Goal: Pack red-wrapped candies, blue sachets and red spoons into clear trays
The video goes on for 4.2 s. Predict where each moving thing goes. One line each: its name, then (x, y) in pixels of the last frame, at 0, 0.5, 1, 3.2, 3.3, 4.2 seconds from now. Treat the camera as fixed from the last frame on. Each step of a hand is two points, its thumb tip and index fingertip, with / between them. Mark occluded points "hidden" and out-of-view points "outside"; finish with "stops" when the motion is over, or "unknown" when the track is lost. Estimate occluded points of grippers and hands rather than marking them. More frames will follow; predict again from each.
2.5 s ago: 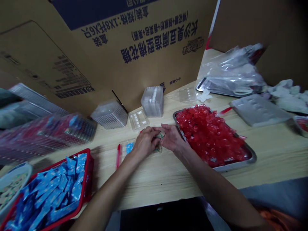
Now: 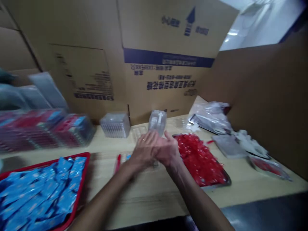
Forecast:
clear plastic tray insert: (182, 123) (182, 123) (182, 123) (188, 108) (179, 115) (145, 139)
left hand: (159, 149)/(160, 137) (147, 180)/(146, 165) (149, 181)/(149, 163) unknown
right hand: (163, 132)/(153, 135) (206, 163)/(203, 154) unknown

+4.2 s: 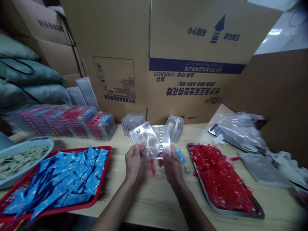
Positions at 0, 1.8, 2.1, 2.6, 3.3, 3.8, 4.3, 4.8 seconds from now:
clear plastic tray insert: (160, 142) (155, 172) (172, 177) (188, 198) (180, 192) (184, 191) (181, 192) (181, 192)
clear plastic tray insert: (143, 138) (134, 149) stops
red-wrapped candy: hidden hidden hidden hidden hidden (180, 173) (172, 172) (179, 171)
left hand: (139, 144)/(141, 146) (159, 165)/(157, 164) (166, 165)/(164, 164) (185, 208)/(190, 209) (185, 211)/(192, 193) (184, 170)/(181, 166) (176, 171)/(174, 168) (181, 172)/(185, 175)
right hand: (163, 153)/(166, 143) (154, 170)/(151, 156) (180, 174)/(180, 162) (212, 207)/(202, 205) (229, 179)/(225, 174) (200, 177)/(194, 170) (195, 175)/(192, 173) (185, 187)/(183, 186)

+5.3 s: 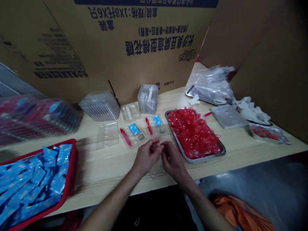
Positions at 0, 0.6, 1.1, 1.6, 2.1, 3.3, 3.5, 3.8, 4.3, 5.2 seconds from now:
red-wrapped candy: (158, 145) (154, 147) (153, 148) (151, 149) (153, 149) hidden hidden (151, 150) (152, 149) (159, 145)
left hand: (160, 146)/(161, 143) (157, 148)/(153, 142) (154, 149)/(155, 145) (154, 149)/(156, 144) (154, 150)/(156, 144) (148, 148)/(150, 150) (148, 149)/(150, 151) (152, 151)/(154, 151) (154, 142)/(154, 142) (155, 149)/(159, 148)
right hand: (162, 152)/(160, 147) (158, 150)/(157, 148) (155, 148)/(157, 149) (154, 152)/(156, 153) (157, 150)/(156, 150) (153, 149)/(151, 149) (152, 151)/(150, 150) (158, 145)/(156, 147) (162, 146)/(158, 146) (161, 159)/(157, 154)

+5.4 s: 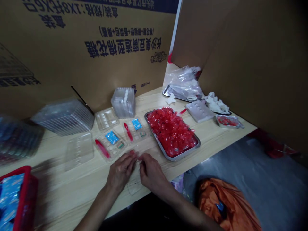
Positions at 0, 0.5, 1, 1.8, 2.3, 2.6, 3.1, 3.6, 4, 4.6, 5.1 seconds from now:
red-wrapped candy: (133, 153) (135, 151) (133, 152) (128, 156) (125, 155) stops
bunch of red-wrapped candies: hidden hidden hidden (165, 133) (146, 153) (141, 155) (133, 159) (134, 173) (128, 169) (127, 178) (128, 164)
left hand: (134, 160)/(139, 157) (133, 161)/(140, 155) (136, 158)/(136, 151) (125, 158)/(127, 153) (137, 165)/(142, 163) (137, 170)/(142, 168) (135, 162)/(132, 153) (132, 176)/(132, 172) (132, 171)/(127, 171) (124, 183)/(120, 178) (130, 171)/(125, 169)
right hand: (143, 165)/(138, 162) (154, 155)/(148, 150) (167, 138)/(166, 136) (164, 131)/(164, 131) (151, 146)/(149, 145) unknown

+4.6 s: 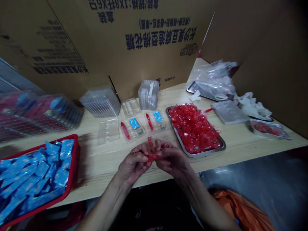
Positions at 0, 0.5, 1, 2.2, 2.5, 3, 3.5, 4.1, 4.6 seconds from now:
bunch of red-wrapped candies: (152, 157) (151, 147) (149, 149) (149, 145) (151, 146) (149, 150) (150, 150) (151, 150) (158, 150)
left hand: (149, 160)/(145, 156) (153, 153)/(148, 151) (149, 152)/(148, 153) (150, 147)/(149, 143) (149, 148)/(149, 142) (151, 148)/(150, 146) (149, 148)/(149, 144) (154, 158)/(160, 158) (152, 160)/(160, 156)
right hand: (160, 153)/(163, 149) (149, 151)/(152, 148) (150, 152)/(152, 150) (150, 149)/(151, 148) (152, 151)/(153, 150) (149, 151)/(152, 151) (154, 148)/(155, 150) (156, 148)/(155, 147) (163, 150)/(156, 144)

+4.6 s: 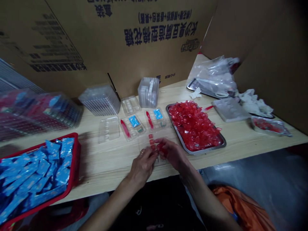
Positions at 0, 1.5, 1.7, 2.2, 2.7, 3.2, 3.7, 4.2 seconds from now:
bunch of red-wrapped candies: (158, 148) (153, 148) (152, 146) (152, 145) (150, 145) (153, 150) (151, 149) (154, 148)
left hand: (152, 158)/(160, 154) (152, 144)/(149, 141) (152, 145)/(151, 145) (151, 146)/(151, 143) (148, 148)/(151, 148) (150, 149)/(149, 150) (150, 149)/(150, 146) (157, 163)/(164, 165)
right hand: (163, 148)/(156, 142) (150, 142)/(153, 141) (151, 144)/(153, 143) (154, 146)/(151, 144) (153, 149)/(150, 144) (158, 146)/(156, 147) (156, 150)/(151, 149) (160, 149)/(156, 144)

